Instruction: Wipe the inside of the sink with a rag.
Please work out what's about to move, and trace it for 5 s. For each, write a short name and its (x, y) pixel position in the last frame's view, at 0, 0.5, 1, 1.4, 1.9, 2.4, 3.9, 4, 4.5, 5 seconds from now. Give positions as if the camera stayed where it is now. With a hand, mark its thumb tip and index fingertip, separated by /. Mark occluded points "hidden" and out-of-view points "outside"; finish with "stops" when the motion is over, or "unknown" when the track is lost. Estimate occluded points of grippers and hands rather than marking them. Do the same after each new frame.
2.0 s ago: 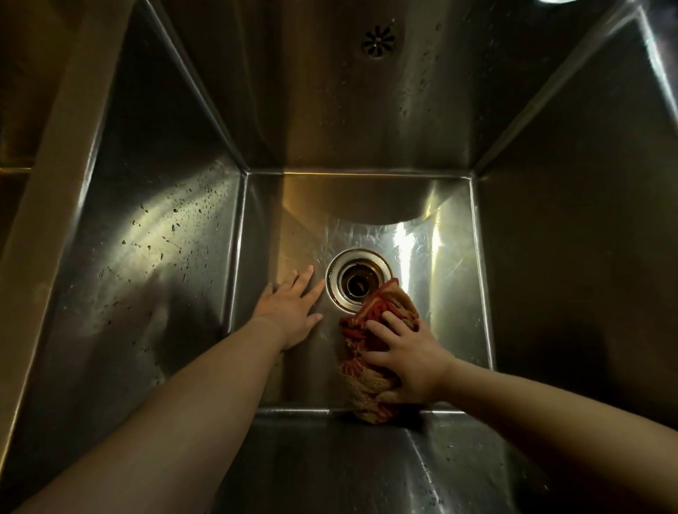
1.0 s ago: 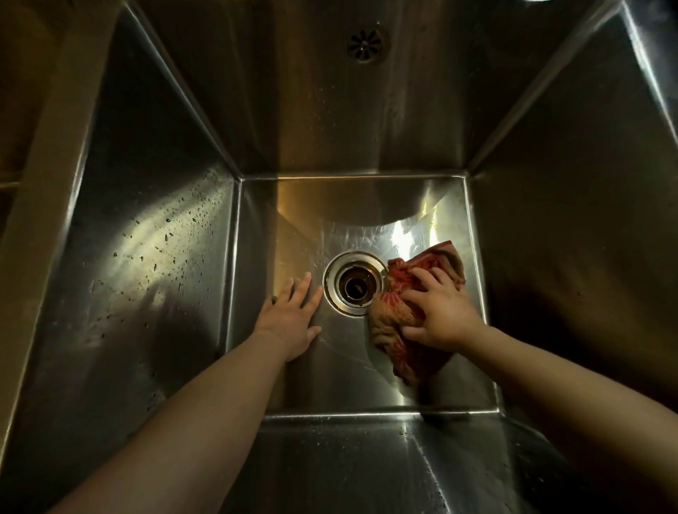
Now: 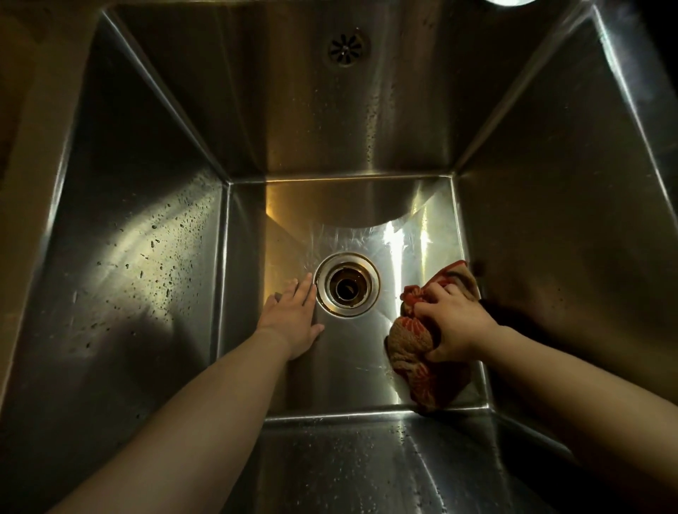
red and brown rag: (430, 335) (370, 317) (384, 327) (382, 326) (304, 255) (291, 316) (345, 359) (353, 355) (372, 346) (380, 343)
left hand: (323, 322)/(315, 278) (320, 310)/(316, 267) (392, 346)/(395, 291) (371, 349)/(392, 296) (327, 282)/(333, 235) (300, 352)/(315, 310) (339, 372)/(381, 359) (355, 369)/(393, 350) (362, 336)/(374, 296) (326, 313)/(330, 279)
right hand: (422, 358)/(411, 313) (356, 349)/(346, 312) (419, 308)/(425, 261) (409, 302)/(419, 256) (397, 308)/(404, 261) (398, 308)/(405, 262) (450, 292)/(429, 256) (452, 294)/(430, 255) (401, 281)/(398, 259) (355, 374)/(346, 335)

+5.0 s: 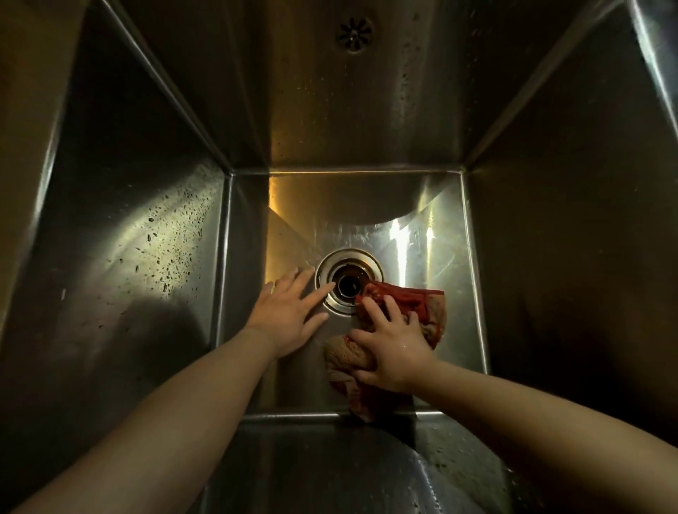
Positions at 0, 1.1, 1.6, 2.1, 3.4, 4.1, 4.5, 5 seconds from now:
red and brown rag: (381, 342) (420, 351) (408, 334) (406, 297) (386, 244) (334, 171) (283, 188) (267, 203)
left hand: (327, 311)/(333, 276) (318, 339)/(325, 281) (318, 338)/(321, 276) (321, 329)/(320, 268) (361, 267)/(395, 225) (323, 197)/(360, 171) (271, 208)/(297, 168) (258, 213)/(284, 184)
right hand: (355, 373)/(347, 333) (400, 380)/(382, 352) (392, 355)/(366, 307) (389, 317)/(403, 256) (407, 248)/(430, 217) (400, 251)/(411, 223) (400, 252)/(410, 224) (383, 252)/(392, 226)

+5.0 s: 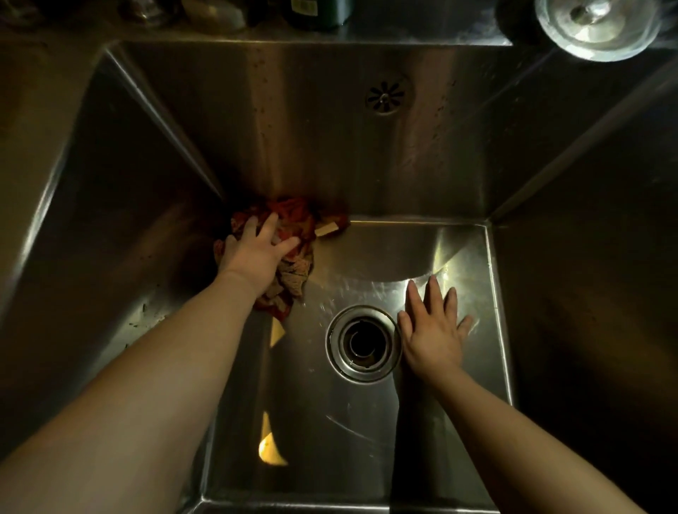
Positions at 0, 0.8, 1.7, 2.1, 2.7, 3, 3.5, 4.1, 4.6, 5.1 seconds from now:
red and brown rag: (278, 252) (267, 300) (265, 400) (358, 379) (344, 385) (337, 403) (340, 426) (336, 449) (392, 447) (448, 428)
left hand: (267, 263)/(297, 232) (252, 315)/(281, 273) (265, 405)/(279, 370) (366, 407)/(379, 359) (289, 381)/(291, 334) (291, 382)/(293, 336) (295, 378)/(298, 331) (284, 403)/(291, 356) (288, 407)/(292, 356) (289, 404)/(293, 355)
right hand: (401, 310)/(411, 281) (405, 345)/(412, 309) (417, 361)/(419, 323) (436, 348)/(438, 311) (323, 415)/(322, 354) (335, 481)/(322, 427) (329, 476)/(313, 441) (334, 508)/(319, 473) (415, 507)/(389, 474) (456, 463)/(436, 432)

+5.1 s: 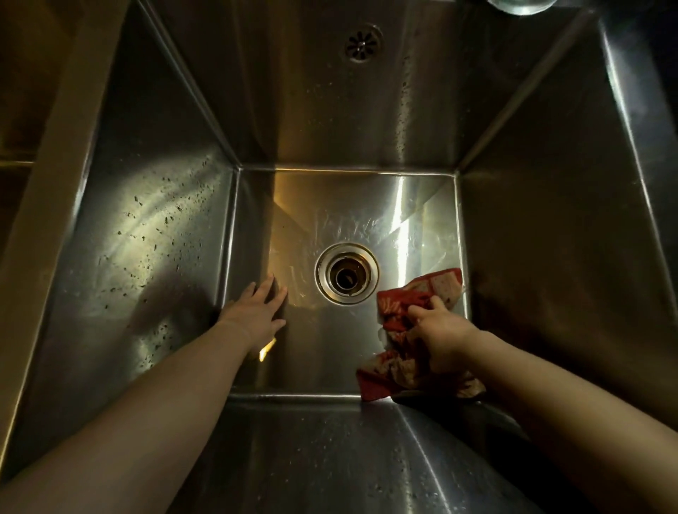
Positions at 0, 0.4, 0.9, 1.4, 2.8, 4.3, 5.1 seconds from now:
red and brown rag: (415, 337) (414, 321) (418, 304) (428, 278) (378, 301) (279, 291) (387, 300)
left hand: (284, 321)/(287, 284) (333, 309)/(342, 273) (351, 319)/(360, 284) (331, 322)/(344, 286) (363, 344)/(389, 282) (278, 299)/(286, 269) (405, 329)/(402, 269)
right hand: (420, 361)/(406, 342) (410, 354)/(390, 305) (415, 311)/(397, 298) (419, 323)/(413, 281) (399, 300)/(418, 266) (412, 316)/(425, 269) (416, 300)/(416, 275)

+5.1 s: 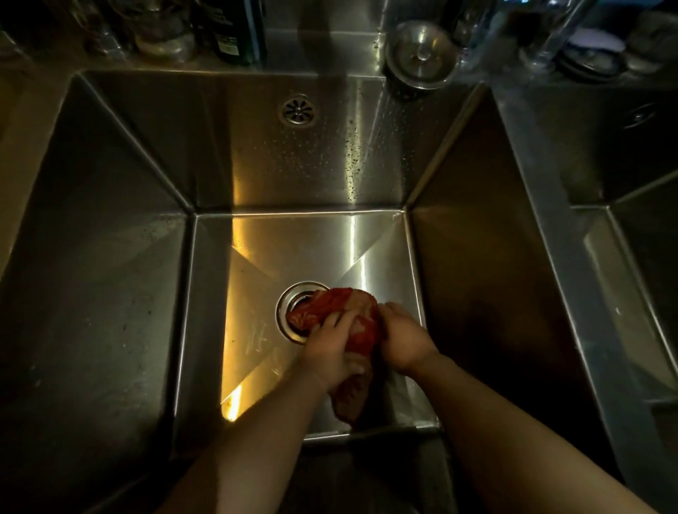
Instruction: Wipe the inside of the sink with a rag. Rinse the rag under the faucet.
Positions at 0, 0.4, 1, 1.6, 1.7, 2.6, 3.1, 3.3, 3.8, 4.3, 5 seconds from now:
red and brown rag: (345, 337) (327, 339) (366, 365) (327, 324) (320, 319) (194, 297) (15, 260) outside outside outside (25, 139)
left hand: (364, 365)/(358, 305) (305, 368)/(289, 307) (296, 378)/(294, 328) (310, 368)/(304, 279) (307, 373)/(304, 275) (179, 324)/(191, 228) outside/(8, 114) outside outside outside (17, 129)/(2, 52)
right hand: (373, 334)/(372, 309) (311, 372)/(307, 319) (361, 374)/(352, 347) (302, 343)/(306, 322) (300, 346)/(302, 319) (166, 360)/(189, 230) outside/(13, 114) outside outside outside (26, 99)/(15, 29)

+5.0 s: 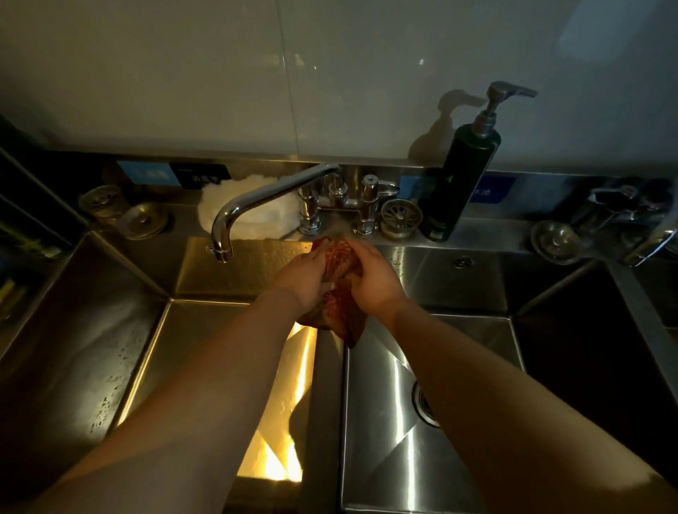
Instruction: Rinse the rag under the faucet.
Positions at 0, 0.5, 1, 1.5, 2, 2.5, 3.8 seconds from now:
red and brown rag: (338, 288) (337, 306) (340, 290) (338, 289) (337, 381) (349, 481) outside
left hand: (334, 283)/(328, 241) (322, 307)/(326, 274) (323, 285)/(328, 257) (327, 285)/(326, 250) (322, 379)/(321, 338) outside/(337, 433) outside/(347, 510)
right hand: (352, 273)/(347, 236) (343, 302)/(345, 273) (345, 275)/(344, 251) (346, 281)/(343, 252) (335, 379)/(336, 341) (366, 508)/(363, 464) outside

